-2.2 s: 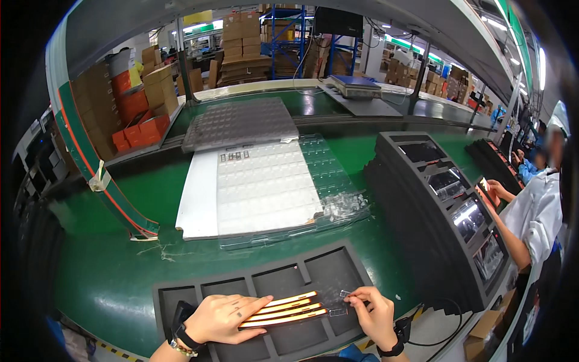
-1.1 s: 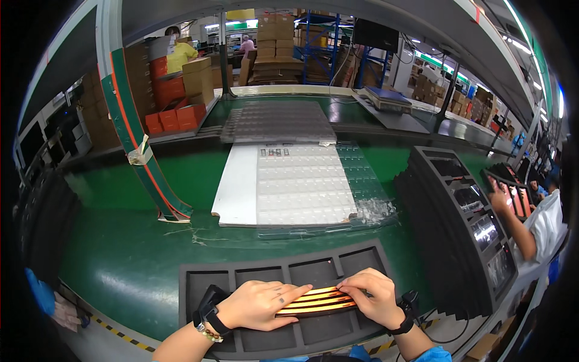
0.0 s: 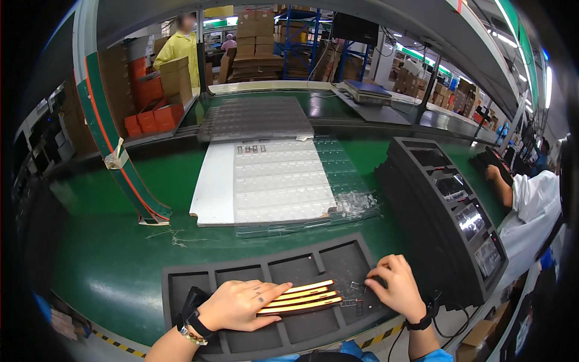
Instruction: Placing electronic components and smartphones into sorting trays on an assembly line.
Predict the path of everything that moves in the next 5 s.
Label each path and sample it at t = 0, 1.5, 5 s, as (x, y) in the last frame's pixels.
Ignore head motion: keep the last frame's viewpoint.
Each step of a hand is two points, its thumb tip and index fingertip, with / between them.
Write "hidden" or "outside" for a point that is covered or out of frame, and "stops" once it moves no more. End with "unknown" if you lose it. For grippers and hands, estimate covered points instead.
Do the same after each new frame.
right hand: (369, 281)/(373, 275) (320, 294)/(318, 291) (358, 356)/(368, 348)

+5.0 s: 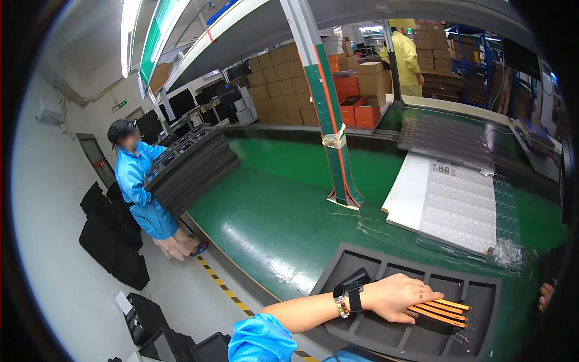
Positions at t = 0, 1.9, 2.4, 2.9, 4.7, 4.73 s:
small SIM card holder: hidden (467, 332) (467, 332) (467, 332) (457, 316) (457, 316)

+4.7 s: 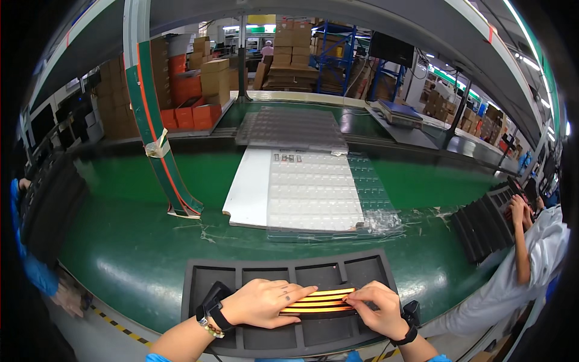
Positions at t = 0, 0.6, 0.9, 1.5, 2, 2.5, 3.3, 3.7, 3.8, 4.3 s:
stack of orange-edged smartphones: (312, 302) (311, 302) (311, 302) (312, 302) (313, 302) (314, 301) (327, 293) (328, 290) (330, 293) (293, 248)
left hand: (301, 319)/(315, 288) (299, 318)/(313, 288) (299, 318)/(313, 287) (301, 317)/(315, 288) (301, 318)/(315, 287) (301, 317)/(315, 286) (303, 309)/(318, 278) (307, 307)/(316, 278) (307, 308)/(317, 279) (303, 265)/(277, 244)
right hand: (349, 301)/(351, 297) (374, 306)/(373, 293) (365, 319)/(371, 310) (360, 307)/(356, 304) (359, 314)/(357, 311) (355, 324)/(353, 308) (355, 316)/(355, 304) (355, 315)/(355, 298) (358, 316)/(360, 301) (336, 318)/(330, 280)

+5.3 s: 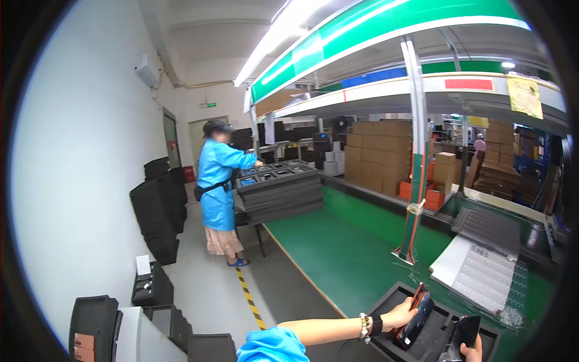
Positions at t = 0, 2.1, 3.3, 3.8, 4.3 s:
stack of orange-edged smartphones: (416, 317) (422, 328) stops
black foam four-slot tray: (430, 333) (428, 331) (428, 334) (428, 336) (455, 360)
tall stack of black foam trays: (281, 196) (281, 196) (340, 239) (344, 236) (344, 236)
left hand: (417, 309)/(415, 302) (372, 314)/(367, 304) (296, 276)/(291, 270) (354, 321)/(352, 325) (403, 317)/(395, 317)

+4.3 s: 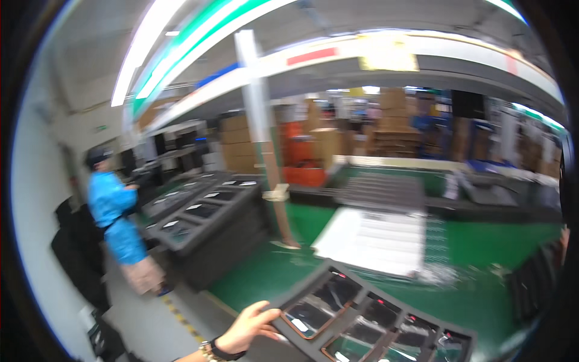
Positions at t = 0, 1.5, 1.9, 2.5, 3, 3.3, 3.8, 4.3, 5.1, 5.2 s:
black foam four-slot tray: (380, 333) (492, 308) stops
black foam four-slot tray: (206, 210) (204, 211) (201, 214) (223, 222) (247, 232) (299, 268) (336, 314) (342, 312) stops
stack of orange-edged smartphones: (204, 210) (204, 210) (204, 210) (204, 210) (204, 210) (204, 210) (204, 210) (204, 210) (294, 289) (308, 303)
left hand: (277, 311)/(278, 310) (193, 247)/(192, 237) (179, 255)/(177, 243) (254, 266)/(244, 251) (184, 252)/(210, 251) (202, 249)/(225, 255) (275, 319)/(283, 319) (269, 303)/(272, 297) (301, 296)/(293, 271) (316, 308)/(309, 283)

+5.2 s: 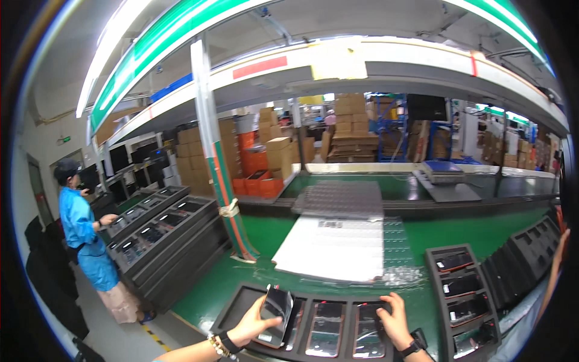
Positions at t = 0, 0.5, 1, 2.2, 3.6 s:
stack of orange-edged smartphones: (274, 316) (301, 311) (331, 303) (370, 325) (372, 341)
left hand: (282, 321)/(271, 296) (281, 323)/(277, 306) (292, 317)/(285, 299) (343, 331)/(319, 312) (382, 326)/(372, 321)

